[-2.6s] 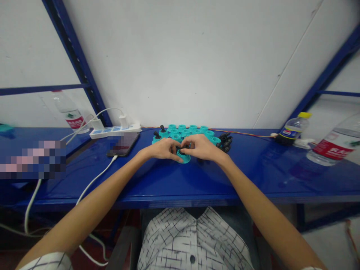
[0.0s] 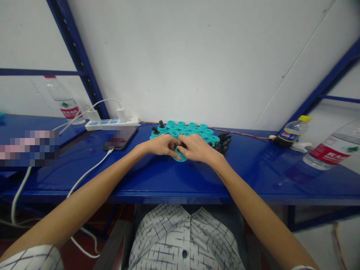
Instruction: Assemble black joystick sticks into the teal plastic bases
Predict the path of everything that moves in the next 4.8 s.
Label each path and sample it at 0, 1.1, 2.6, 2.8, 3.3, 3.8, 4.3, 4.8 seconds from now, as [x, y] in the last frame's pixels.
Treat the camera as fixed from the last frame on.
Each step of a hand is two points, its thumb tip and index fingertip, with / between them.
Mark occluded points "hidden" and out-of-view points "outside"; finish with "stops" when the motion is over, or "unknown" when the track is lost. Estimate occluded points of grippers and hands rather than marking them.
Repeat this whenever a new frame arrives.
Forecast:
right hand: [180, 146]/[180, 146] [180, 150]/[179, 146] [177, 142]/[176, 145] [178, 141]/[180, 144] [176, 141]/[188, 147] [177, 145]/[191, 151] [180, 149]/[178, 148] [177, 143]/[180, 147]

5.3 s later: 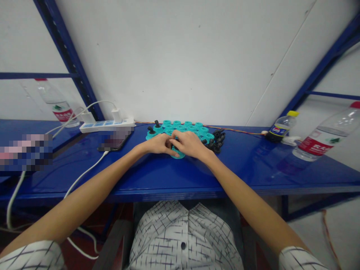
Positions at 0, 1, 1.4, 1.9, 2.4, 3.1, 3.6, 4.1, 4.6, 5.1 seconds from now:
right hand: [172, 140]/[172, 140] [180, 145]/[172, 142] [179, 146]/[172, 142] [176, 143]/[182, 143] [178, 143]/[177, 141] [178, 146]/[176, 145] [172, 143]/[176, 144] [175, 145]/[174, 145] [174, 141]/[174, 142] [176, 139]/[174, 140]

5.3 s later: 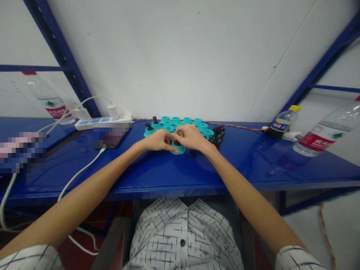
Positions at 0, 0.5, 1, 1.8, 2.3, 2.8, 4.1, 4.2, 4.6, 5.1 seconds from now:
right hand: [173, 135]/[175, 139] [175, 139]/[182, 140] [175, 139]/[185, 144] [177, 142]/[175, 142] [177, 143]/[174, 142] [177, 141]/[175, 142] [173, 136]/[175, 140] [174, 138]/[176, 140] [174, 138]/[184, 140] [175, 139]/[184, 143]

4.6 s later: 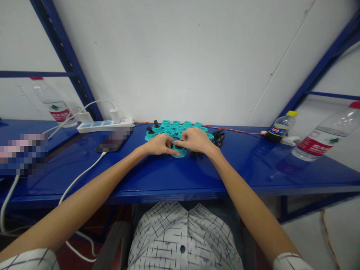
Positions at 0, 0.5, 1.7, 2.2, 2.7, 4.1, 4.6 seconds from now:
right hand: [175, 142]/[185, 144] [175, 143]/[185, 147] [176, 144]/[175, 145] [173, 143]/[175, 145] [174, 143]/[175, 145] [174, 140]/[173, 141] [173, 141]/[174, 142]

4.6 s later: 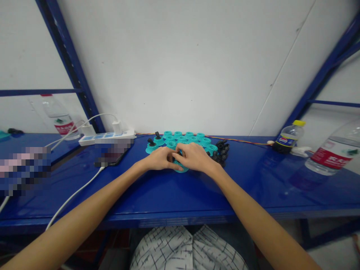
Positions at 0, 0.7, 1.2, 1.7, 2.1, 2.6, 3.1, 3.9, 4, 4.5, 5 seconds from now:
teal plastic base: [181, 167] [181, 167] [175, 147] [159, 125] [159, 131] hidden hidden hidden hidden [158, 137] [158, 137]
black joystick stick: hidden [179, 155] [174, 139] [158, 119] [159, 125] [156, 130] stops
teal plastic base: [168, 133] [168, 133] [168, 133] [168, 133] [168, 133] [168, 133] [169, 133] [172, 131] [169, 139] [171, 169] [172, 166]
left hand: [184, 171]/[174, 165] [183, 171]/[173, 165] [180, 151]/[169, 150] [163, 126]/[156, 124] [162, 133]/[155, 130] [164, 126]/[159, 123] unknown
right hand: [175, 154]/[177, 154] [176, 154]/[176, 155] [188, 129]/[189, 133] [183, 134]/[186, 140] [184, 134]/[187, 141] [184, 134]/[187, 144] [184, 136]/[188, 146] [186, 137]/[190, 147] [186, 138]/[190, 147] [187, 147]/[188, 151] [189, 154]/[186, 155]

